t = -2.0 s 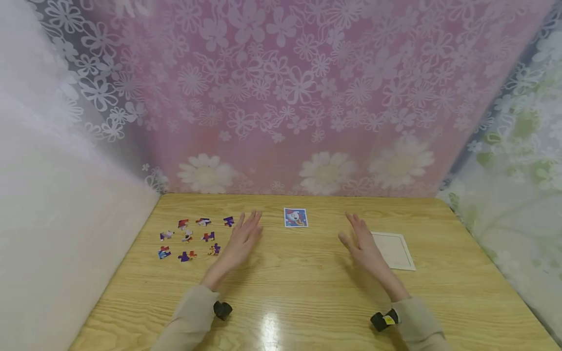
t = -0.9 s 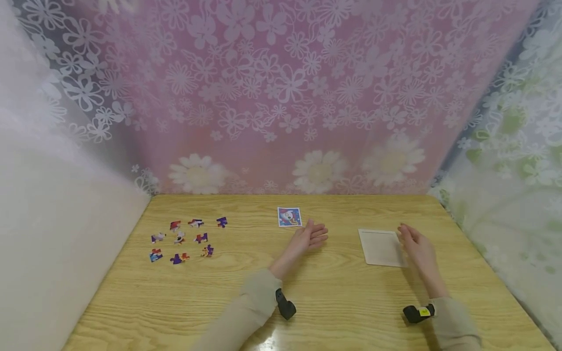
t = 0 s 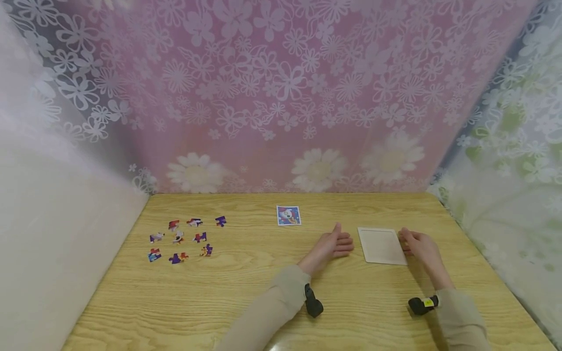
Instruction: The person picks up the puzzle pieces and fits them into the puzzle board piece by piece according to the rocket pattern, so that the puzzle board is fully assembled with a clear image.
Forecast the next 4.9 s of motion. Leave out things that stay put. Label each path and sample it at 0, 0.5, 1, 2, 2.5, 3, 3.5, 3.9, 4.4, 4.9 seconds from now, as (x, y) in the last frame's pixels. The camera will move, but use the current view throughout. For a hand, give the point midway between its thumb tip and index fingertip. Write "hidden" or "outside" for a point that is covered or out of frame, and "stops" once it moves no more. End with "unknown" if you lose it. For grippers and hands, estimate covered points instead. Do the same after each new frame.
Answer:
square wooden puzzle board: (382, 246) (378, 247) (370, 248) (357, 249) (350, 250) (342, 250) (333, 249) (326, 250) (316, 249) (306, 249)
left hand: (350, 229) (354, 231) (347, 232) (334, 235) (327, 236) (320, 236) (310, 236) (303, 237) (294, 237) (284, 236)
right hand: (407, 231) (401, 232) (397, 234) (385, 236) (378, 236) (371, 236) (362, 236) (354, 237) (345, 237) (334, 237)

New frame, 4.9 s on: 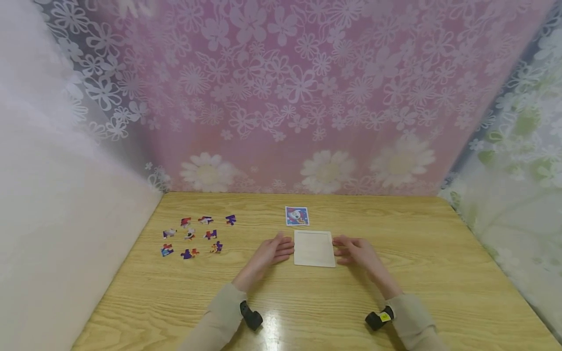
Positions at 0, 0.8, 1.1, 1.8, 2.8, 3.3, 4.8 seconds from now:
square wooden puzzle board: (314, 249) (302, 249) stops
left hand: (292, 236) (280, 238) (278, 237) (276, 237) (256, 217) (244, 210) (192, 220)
right hand: (342, 238) (330, 238) (328, 237) (328, 236) (319, 245) (319, 245) unknown

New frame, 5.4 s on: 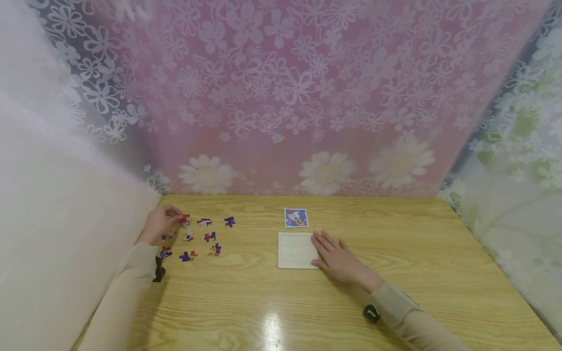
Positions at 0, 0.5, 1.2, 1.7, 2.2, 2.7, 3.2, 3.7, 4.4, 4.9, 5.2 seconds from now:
red and white puzzle piece: (184, 219) (197, 215) (238, 216) (268, 227) (286, 238) stops
left hand: (190, 215) (202, 211) (242, 213) (272, 224) (291, 234) (294, 240) (291, 235) (280, 225) (239, 208) (212, 209) (210, 218)

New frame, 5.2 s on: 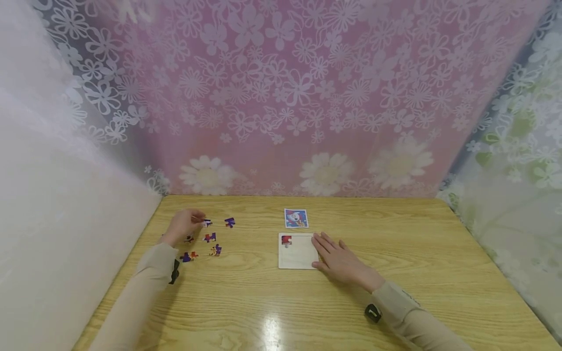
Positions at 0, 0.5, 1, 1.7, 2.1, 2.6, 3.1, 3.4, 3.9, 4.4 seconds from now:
white puzzle piece with dark purple edge: (205, 222) (205, 221) (207, 221) (226, 220) (248, 222) (276, 223) (295, 233) (297, 238) stops
left hand: (211, 219) (209, 221) (210, 218) (230, 217) (251, 219) (278, 220) (297, 227) (300, 232) stops

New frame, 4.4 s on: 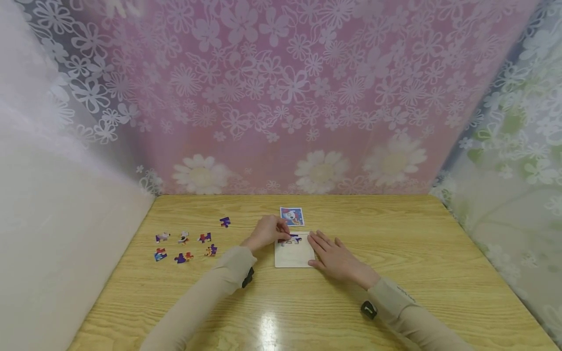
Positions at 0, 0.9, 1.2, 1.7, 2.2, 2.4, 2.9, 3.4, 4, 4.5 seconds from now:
dark purple puzzle piece: (225, 221) (225, 221) (225, 221) (225, 221) (225, 221) (225, 221) (227, 224) (233, 217) (262, 214) (288, 217)
left hand: (296, 235) (291, 228) (280, 220) (250, 206) (232, 217) (232, 220) (234, 220) (239, 212) (267, 209) (293, 213)

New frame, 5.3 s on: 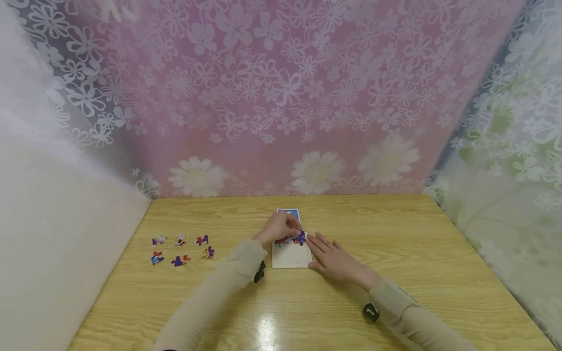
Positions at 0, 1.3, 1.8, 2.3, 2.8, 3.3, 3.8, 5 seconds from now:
white puzzle piece with purple tip: (159, 240) (159, 240) (159, 240) (159, 240) (159, 240) (159, 240) (157, 240) (168, 231)
left hand: (306, 231) (309, 236) (304, 225) (276, 213) (231, 205) (183, 214) (164, 237) (171, 226)

